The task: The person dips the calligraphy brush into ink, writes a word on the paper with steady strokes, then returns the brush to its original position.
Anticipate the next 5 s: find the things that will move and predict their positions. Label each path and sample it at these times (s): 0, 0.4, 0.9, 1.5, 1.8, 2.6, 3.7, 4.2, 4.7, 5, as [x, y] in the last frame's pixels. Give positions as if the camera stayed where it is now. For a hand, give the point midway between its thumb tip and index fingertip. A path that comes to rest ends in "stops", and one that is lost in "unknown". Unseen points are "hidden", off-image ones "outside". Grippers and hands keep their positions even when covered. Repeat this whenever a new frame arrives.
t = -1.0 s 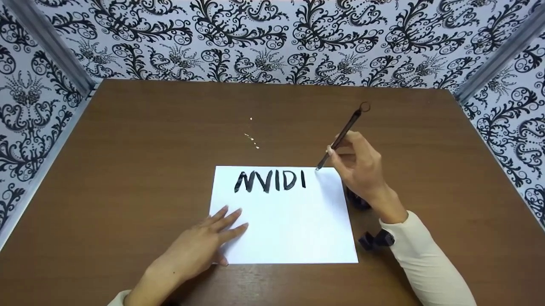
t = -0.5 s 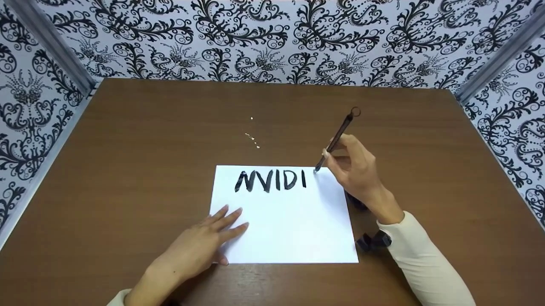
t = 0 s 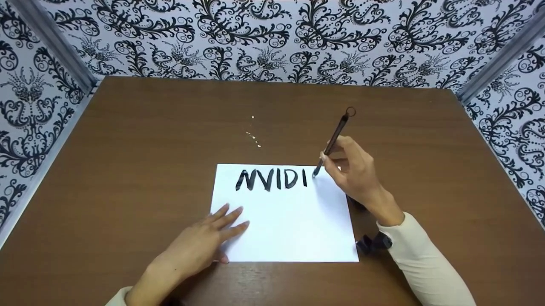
dark calligraphy brush: [332, 144] [327, 149] [326, 151] [342, 138] stops
right hand: [327, 152] [322, 158] [322, 160] [337, 146] stops

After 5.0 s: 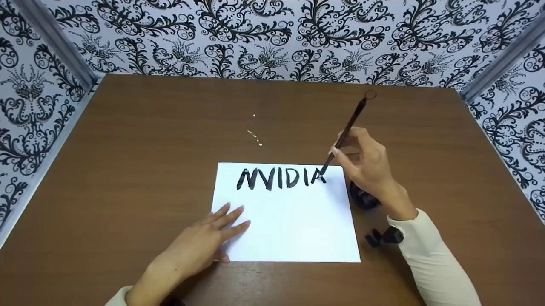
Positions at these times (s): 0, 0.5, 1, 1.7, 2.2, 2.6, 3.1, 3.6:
dark calligraphy brush: [342, 138] [344, 137] [345, 136] [384, 122] [392, 146] [387, 175] [385, 187] [384, 187]
right hand: [338, 146] [340, 145] [340, 144] [378, 128] [391, 141] [388, 160] [387, 169] [387, 171]

